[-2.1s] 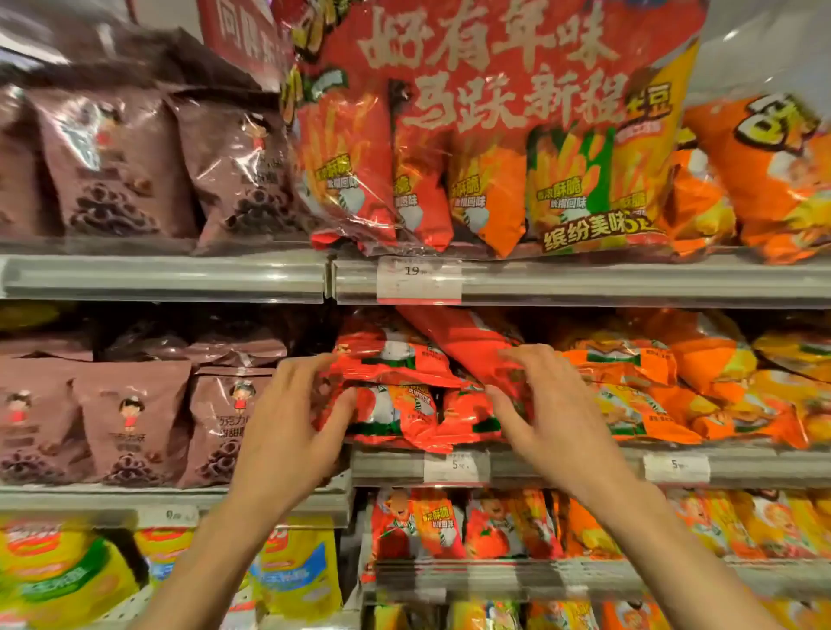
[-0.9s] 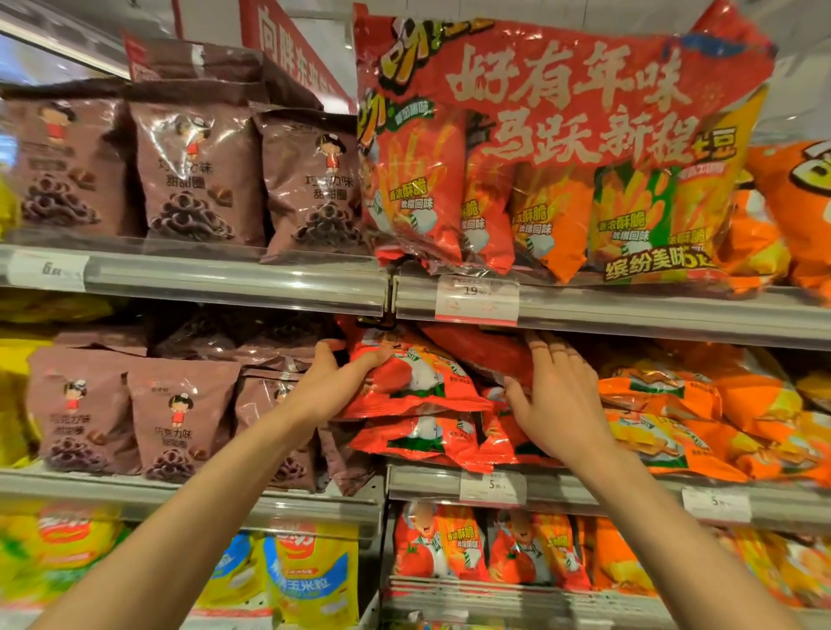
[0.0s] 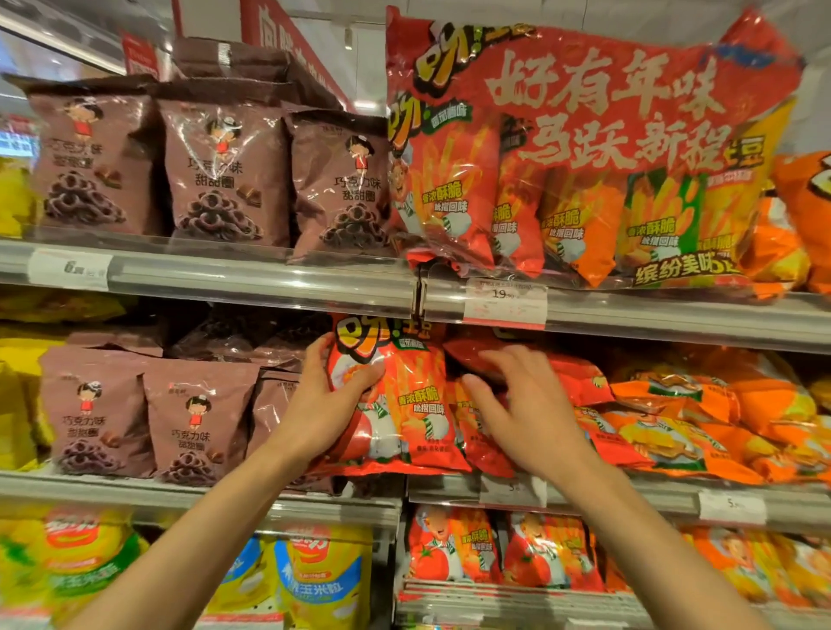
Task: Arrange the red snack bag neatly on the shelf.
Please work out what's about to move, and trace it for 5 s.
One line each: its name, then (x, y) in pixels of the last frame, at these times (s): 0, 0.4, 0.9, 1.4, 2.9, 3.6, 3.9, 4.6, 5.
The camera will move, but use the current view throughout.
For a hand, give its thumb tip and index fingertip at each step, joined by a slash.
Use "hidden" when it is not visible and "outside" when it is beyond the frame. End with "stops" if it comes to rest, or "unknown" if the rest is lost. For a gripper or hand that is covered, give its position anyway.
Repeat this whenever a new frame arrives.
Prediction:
red snack bag: (387, 396) (389, 394) (380, 389) (374, 390) (338, 398) (324, 399) (318, 396) (324, 398) (329, 399)
red snack bag: (470, 429) (470, 429) (470, 429) (470, 429) (434, 418) (426, 384) (429, 387) (439, 379) (444, 377)
red snack bag: (539, 368) (517, 367) (489, 363) (495, 377) (552, 385) stops
left hand: (378, 362)/(339, 328) (379, 357)/(339, 328) (366, 348)/(317, 326) (363, 349)/(315, 328) (322, 366)/(294, 326) (302, 365)/(279, 317) (296, 362)/(272, 316) (301, 368)/(279, 322) (305, 370)/(282, 326)
right hand: (469, 378)/(482, 355) (560, 392)/(581, 358) (521, 389)/(545, 378) (505, 394)/(534, 348) (396, 384)/(454, 371) (410, 373)/(449, 351) (413, 382)/(460, 346) (424, 408)/(447, 370) (421, 413)/(441, 368)

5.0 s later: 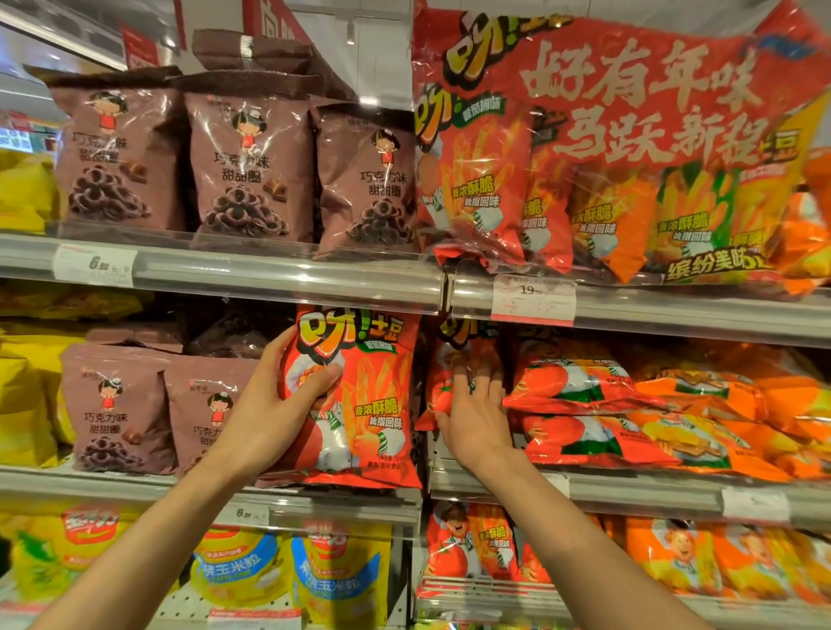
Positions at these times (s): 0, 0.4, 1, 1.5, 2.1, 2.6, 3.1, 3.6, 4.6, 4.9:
red snack bag: (355, 396) (383, 399) (474, 389) (477, 387) (475, 391) (465, 381) stops
red snack bag: (574, 379) (585, 381) (604, 372) (602, 372) (595, 376) (592, 387) (592, 387) (590, 381) (598, 413) (576, 421)
left hand: (333, 367)/(307, 323) (370, 375)/(340, 328) (476, 356)/(433, 319) (473, 378)/(431, 337) (462, 390)/(439, 348) (493, 404)/(486, 382) (559, 384)/(544, 363) (597, 367)/(553, 348) (596, 356)/(553, 351) (574, 369)/(531, 341)
right hand: (441, 410)/(461, 365) (497, 399)/(508, 380) (539, 398)/(545, 377) (534, 415)/(544, 378) (560, 395)/(567, 364) (697, 429)/(699, 415) (733, 417)/(729, 409) (688, 390)/(668, 373) (683, 410)/(678, 380) (650, 426)/(658, 380)

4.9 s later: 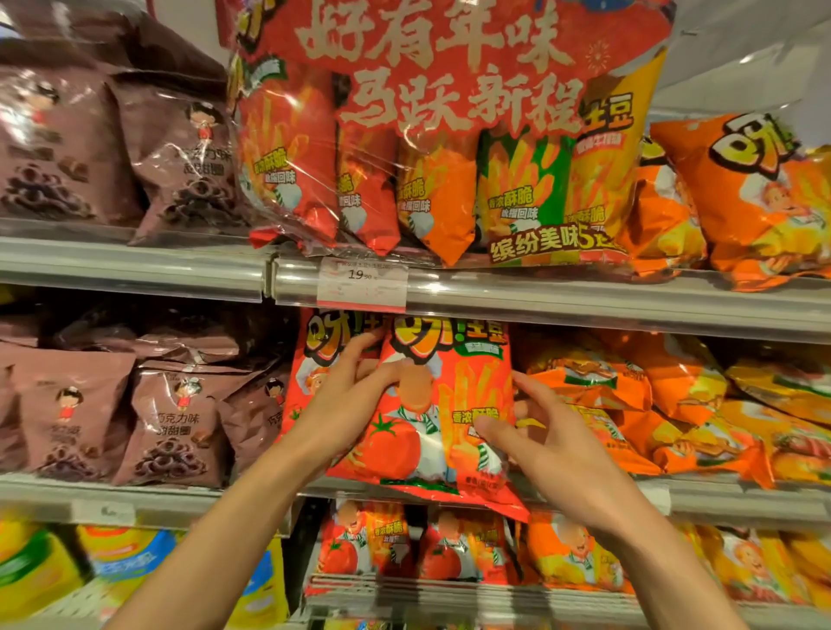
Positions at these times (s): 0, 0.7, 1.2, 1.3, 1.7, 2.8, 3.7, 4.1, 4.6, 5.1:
red snack bag: (435, 413) (338, 411) (332, 411) (333, 412) (333, 414) (337, 413) (384, 414) (427, 386) (432, 388) (436, 383)
red snack bag: hidden (451, 422) (447, 385) (446, 380) (449, 370) (442, 366) (463, 350) hidden hidden hidden
left hand: (411, 359)/(388, 330) (307, 379)/(290, 335) (301, 381)/(281, 335) (300, 380)/(279, 336) (302, 379)/(282, 336) (310, 385)/(287, 340) (362, 397)/(333, 349) (352, 375)/(334, 339) (360, 410)/(321, 347) (352, 415)/(321, 355)
right hand: (476, 419)/(496, 369) (407, 382)/(473, 363) (443, 365)/(478, 340) (444, 359)/(478, 333) (444, 359)/(491, 341) (413, 382)/(480, 332) (437, 374)/(459, 359) (443, 346)/(476, 330) (394, 412)/(467, 353) (405, 404)/(461, 356)

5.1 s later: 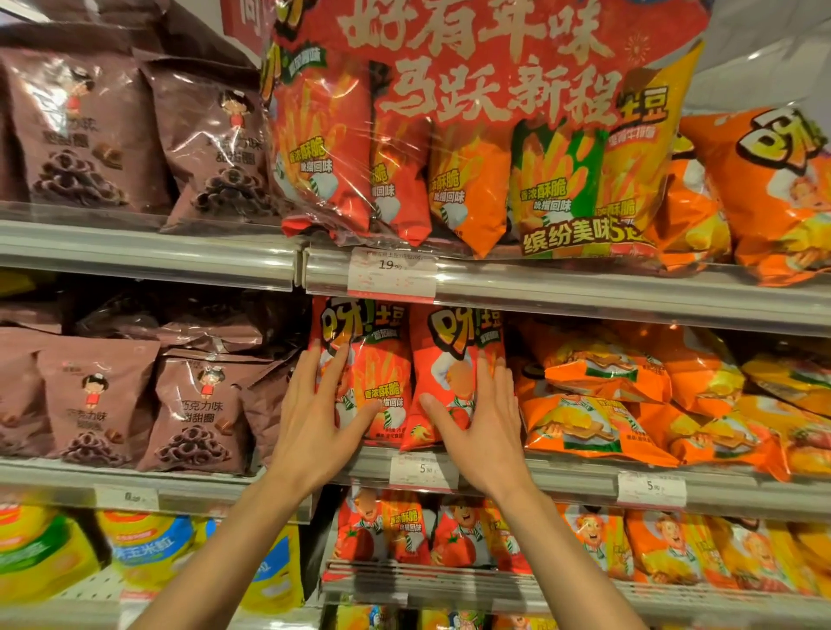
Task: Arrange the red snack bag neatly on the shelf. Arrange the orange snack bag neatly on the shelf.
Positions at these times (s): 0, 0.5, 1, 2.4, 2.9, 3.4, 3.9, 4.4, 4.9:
orange snack bag: (606, 366) (606, 366) (606, 366) (609, 367) (590, 386) (616, 420) (512, 411) (493, 405) (489, 403)
orange snack bag: (593, 430) (593, 430) (593, 430) (593, 430) hidden hidden hidden (578, 413) (578, 395)
left hand: (377, 403)/(344, 344) (375, 454)/(372, 426) (530, 486)/(528, 466) (613, 350)/(561, 328) (586, 396)/(555, 356) (607, 386)/(564, 338) (509, 379)/(472, 312) (480, 376)/(444, 313) (466, 368)/(432, 309)
right hand: (429, 393)/(483, 348) (529, 477)/(529, 460) (720, 516)/(713, 507) (680, 369)/(675, 362) (640, 350)/(633, 346) (653, 394)/(663, 368) (567, 381)/(574, 355) (555, 390)/(597, 361) (573, 387)/(589, 349)

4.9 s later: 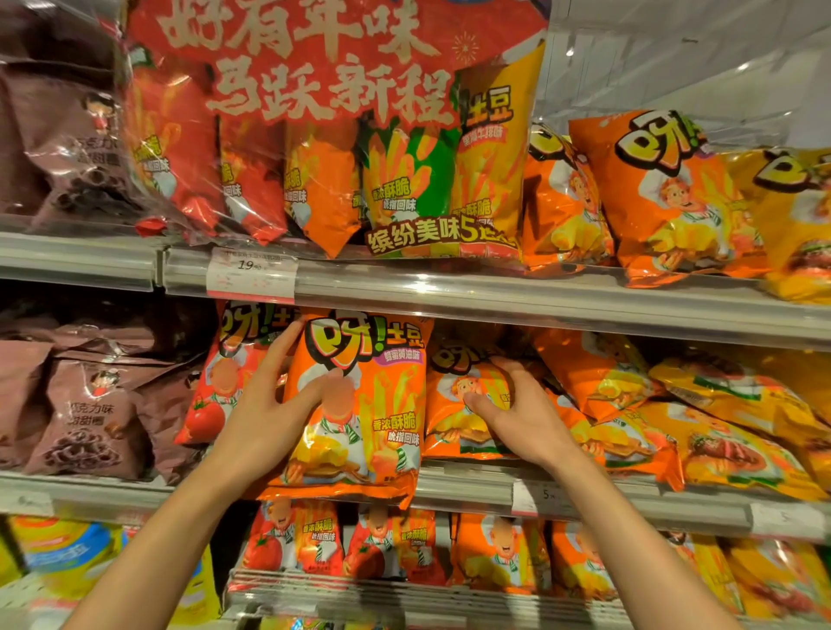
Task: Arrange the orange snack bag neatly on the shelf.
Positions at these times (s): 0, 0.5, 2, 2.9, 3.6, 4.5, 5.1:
orange snack bag: (357, 407) (358, 404) (364, 406) (462, 390) (460, 391) stops
orange snack bag: (470, 400) (467, 384) (474, 375) hidden hidden hidden hidden
left hand: (329, 371)/(302, 311) (337, 367)/(309, 308) (345, 371)/(317, 311) (384, 395)/(370, 358) (378, 412)/(368, 370) (569, 468)/(553, 445) (643, 380)/(560, 340)
right hand: (467, 392)/(494, 354) (466, 378)/(497, 347) (470, 368)/(516, 347) (496, 368)/(521, 357) (449, 412)/(486, 364) (732, 519)/(719, 519) (687, 404)/(669, 380)

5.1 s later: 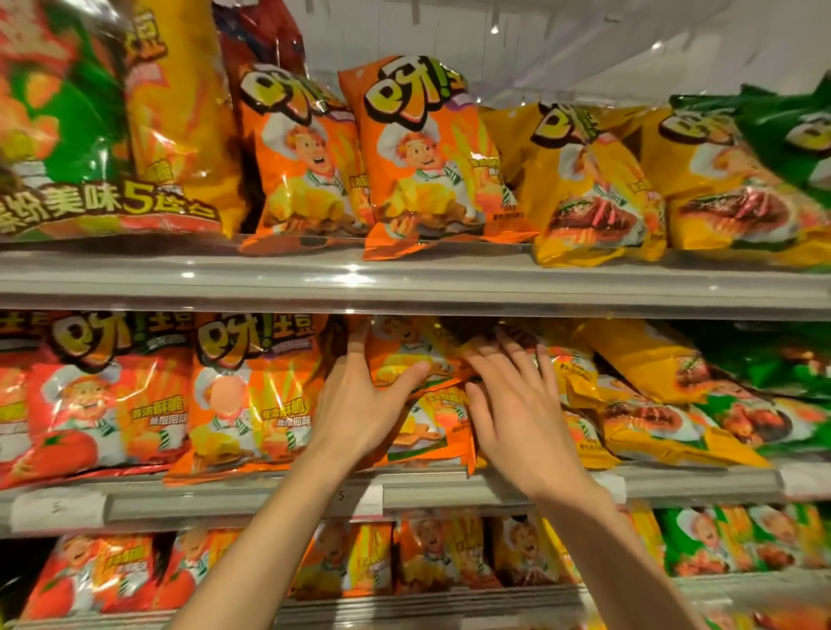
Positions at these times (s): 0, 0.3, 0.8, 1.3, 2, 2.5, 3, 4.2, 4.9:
orange snack bag: (409, 353) (412, 357) (392, 390) (370, 408) (260, 406) (251, 407) (253, 409) (360, 410) (380, 388)
orange snack bag: (426, 431) (426, 431) (426, 431) (411, 421) (393, 409) (398, 390) (384, 377) hidden hidden
left hand: (425, 362)/(363, 324) (408, 361)/(364, 317) (356, 407)/(347, 352) (329, 360)/(306, 320) (216, 371)/(184, 312) (201, 374)/(180, 313) (203, 374)/(182, 316) (313, 389)/(289, 331) (276, 425)/(252, 368)
right hand: (474, 384)/(467, 359) (500, 386)/(496, 368) (429, 339)/(461, 330) (395, 371)/(424, 349) (346, 388)/(420, 363) (396, 362)/(428, 360) (365, 368)/(418, 328) (381, 352)/(397, 357) (341, 398)/(417, 345)

